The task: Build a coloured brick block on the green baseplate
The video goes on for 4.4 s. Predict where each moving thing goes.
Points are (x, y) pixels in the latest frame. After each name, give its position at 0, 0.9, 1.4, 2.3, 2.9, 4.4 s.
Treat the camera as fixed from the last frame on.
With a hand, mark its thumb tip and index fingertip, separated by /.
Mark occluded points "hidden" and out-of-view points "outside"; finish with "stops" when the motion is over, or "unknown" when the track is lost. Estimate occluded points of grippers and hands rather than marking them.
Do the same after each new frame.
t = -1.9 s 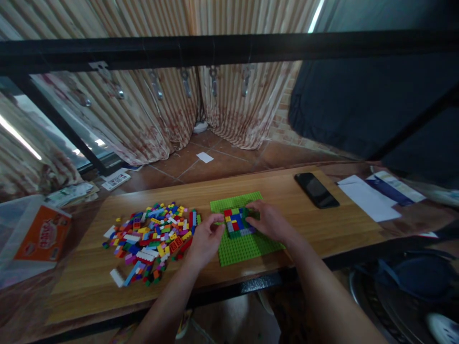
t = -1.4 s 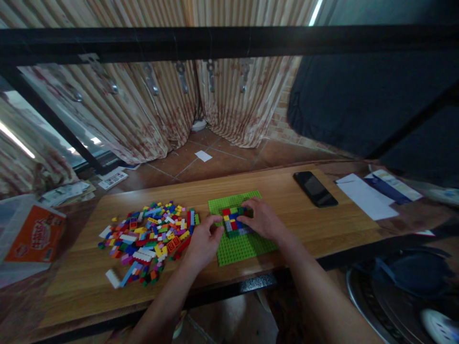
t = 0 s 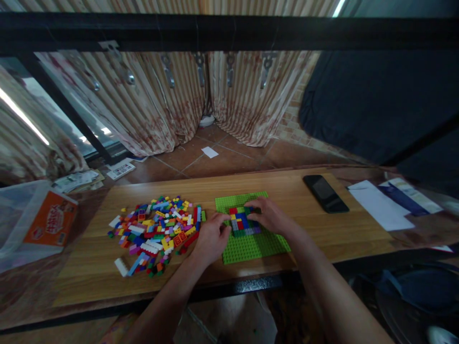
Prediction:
left hand: (228, 228)/(233, 221) (230, 230)/(234, 221) (120, 212)/(126, 209) (135, 217)/(133, 218) (142, 210)/(145, 208) (223, 215)/(223, 211)
right hand: (248, 216)/(244, 207) (241, 209)/(244, 208) (243, 212)/(245, 210) (243, 212)/(246, 211) (242, 207)/(243, 207) (223, 215)/(222, 214)

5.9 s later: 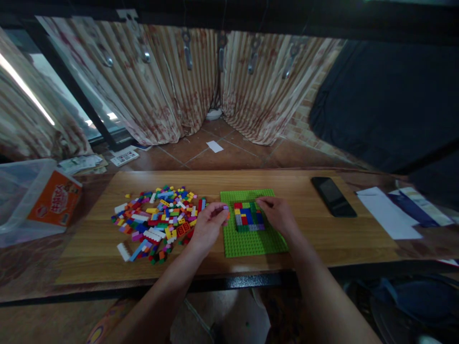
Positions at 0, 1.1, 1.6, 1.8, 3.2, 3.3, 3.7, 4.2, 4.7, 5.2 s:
small purple brick: (225, 207) (231, 211) (236, 216) (259, 197) (248, 210) stops
small orange brick: hidden (229, 218) (233, 223) (229, 219) hidden hidden hidden (230, 211) (234, 217) (263, 209)
left hand: (231, 212)/(229, 208) (231, 213)/(234, 214) (235, 216)/(237, 221) (231, 213)/(235, 216) (233, 217)/(229, 216) (232, 217)/(230, 216) (233, 216)/(233, 217) (232, 215)/(233, 212) (237, 218)/(237, 215) (235, 218)/(236, 215)
right hand: (258, 201)/(254, 203) (261, 197)/(256, 197) (238, 219)/(233, 215) (259, 201)/(257, 198) (248, 204)/(252, 195) (248, 205)/(250, 197) (246, 206)/(246, 204) (252, 201)/(250, 198) (231, 223)/(228, 216) (264, 212)/(262, 209)

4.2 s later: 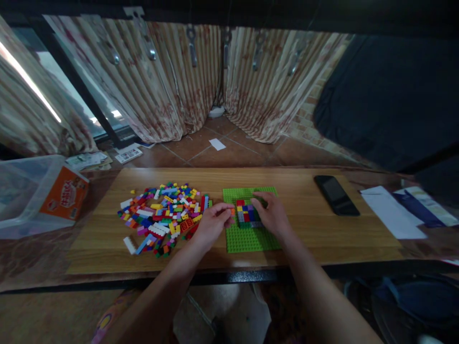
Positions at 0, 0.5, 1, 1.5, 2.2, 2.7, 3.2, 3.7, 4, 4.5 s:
small orange brick: (232, 207) (237, 214) (265, 206) (261, 208) stops
left hand: (234, 211)/(235, 209) (240, 214)/(240, 212) (238, 215)/(239, 212) (239, 216)/(240, 214) (239, 217)/(240, 214) (239, 218)/(240, 215) (238, 218)/(241, 215) (211, 199)/(214, 195) (166, 192)/(169, 188) (161, 215)/(170, 208)
right hand: (254, 198)/(252, 195) (234, 219)/(230, 213) (267, 209)/(265, 206) (263, 214)/(259, 207) (262, 203)/(262, 201) (263, 201)/(261, 203) (259, 204)/(259, 202) (260, 204)/(261, 204) (269, 195)/(269, 198) (252, 198)/(251, 199)

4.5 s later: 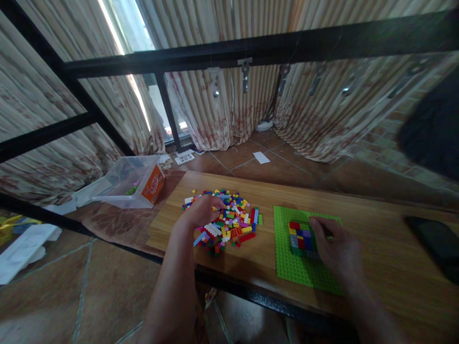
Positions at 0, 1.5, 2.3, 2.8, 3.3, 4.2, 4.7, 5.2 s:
lime green brick: hidden (288, 217) hidden hidden hidden (266, 206) (275, 213) (304, 227)
small salmon-orange brick: hidden (278, 217) (282, 221) (285, 224) (281, 226) (261, 226) (269, 226) hidden
left hand: (217, 215)/(225, 211) (277, 217)/(277, 220) (292, 225)/(288, 230) (287, 225)/(282, 228) (286, 223)/(281, 230) (258, 204)/(262, 203) (268, 212)/(269, 210) (290, 225)/(286, 223)
right hand: (313, 221)/(309, 223) (284, 228)/(280, 216) (284, 230)/(280, 226) (283, 228)/(279, 226) (281, 227)/(276, 224) (260, 230)/(255, 227) (279, 226)/(271, 226) (287, 230)/(282, 223)

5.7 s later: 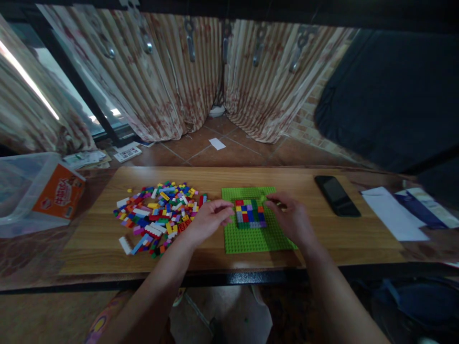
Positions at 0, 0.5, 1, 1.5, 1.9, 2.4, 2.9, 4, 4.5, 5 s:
lime green brick: (263, 199) (242, 206) (241, 208) (239, 211) (238, 208) stops
left hand: (234, 210)/(235, 208) (236, 218)/(239, 209) (240, 220)/(243, 212) (240, 222)/(245, 215) (240, 224)/(246, 214) (220, 209)/(225, 202) (182, 190)/(186, 181) (186, 193)/(191, 185) (186, 194)/(191, 185) (196, 198)/(200, 191)
right hand: (267, 202)/(265, 200) (245, 208)/(241, 206) (247, 204)/(246, 197) (242, 203)/(243, 200) (241, 204)/(242, 202) (245, 210)/(244, 201) (198, 228)/(192, 225) (189, 228)/(184, 225) (184, 231)/(179, 227) (201, 211)/(197, 210)

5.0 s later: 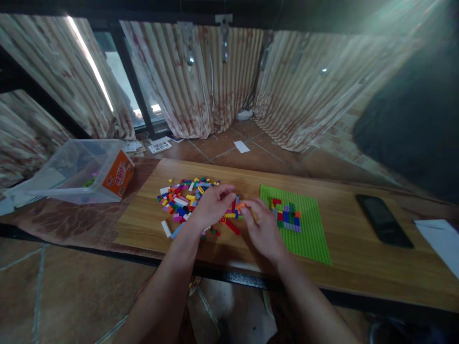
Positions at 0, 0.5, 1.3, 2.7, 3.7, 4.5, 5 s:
orange brick: (241, 204) (261, 208) (278, 202) (277, 210) stops
left hand: (235, 196)/(237, 190) (262, 209)/(263, 211) (272, 220)/(268, 202) (277, 227)/(278, 208) (275, 229)/(278, 210) (279, 231)/(278, 218) (280, 232)/(279, 218)
right hand: (243, 208)/(236, 208) (260, 212)/(258, 205) (280, 206)/(278, 200) (278, 215)/(279, 205) (280, 211)/(278, 207) stops

